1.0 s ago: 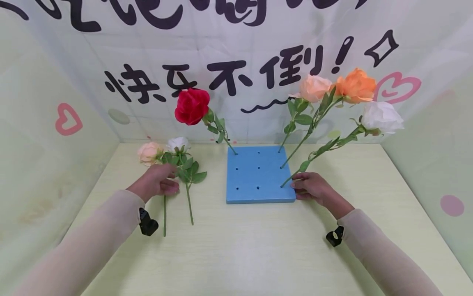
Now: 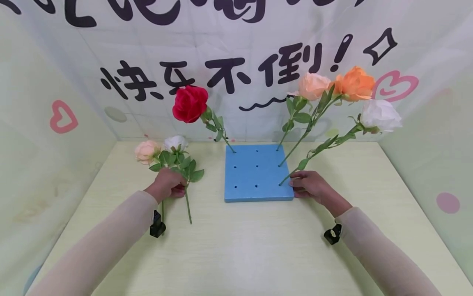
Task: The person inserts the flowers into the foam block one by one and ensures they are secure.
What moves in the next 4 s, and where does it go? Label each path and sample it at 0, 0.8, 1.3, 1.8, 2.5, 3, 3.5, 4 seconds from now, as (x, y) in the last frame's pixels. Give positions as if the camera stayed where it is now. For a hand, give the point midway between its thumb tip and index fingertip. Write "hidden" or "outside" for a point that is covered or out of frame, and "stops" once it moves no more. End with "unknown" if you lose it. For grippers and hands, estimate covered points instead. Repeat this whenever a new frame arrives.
white rose: (184, 170) (183, 167) (178, 157) (173, 149) (175, 144) (181, 142) (193, 143) (199, 140)
left hand: (179, 182) (181, 181) (176, 170) (173, 162) (184, 156) (194, 154) (205, 153) (209, 148)

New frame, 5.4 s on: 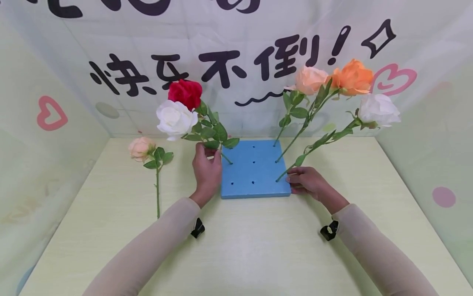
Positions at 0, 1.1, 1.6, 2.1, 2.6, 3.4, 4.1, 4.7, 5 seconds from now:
peach rose: (157, 169) (157, 169) (157, 169) (157, 169) (157, 169) (160, 169) (162, 170) (154, 157) (150, 146)
left hand: (209, 146) (172, 143) (141, 149) (139, 159) (143, 169) (152, 177) (152, 180) (152, 162) (150, 157)

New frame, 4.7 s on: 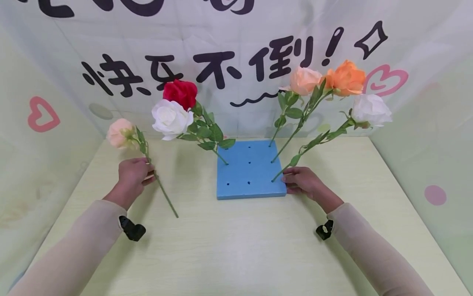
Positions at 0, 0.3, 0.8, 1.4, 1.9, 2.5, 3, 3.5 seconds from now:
peach rose: (148, 160) (142, 150) (138, 144) (140, 148) (156, 151) (179, 149) (190, 147) hidden
left hand: (147, 163) (145, 158) (151, 154) (161, 160) (180, 164) (194, 162) (204, 161) unknown

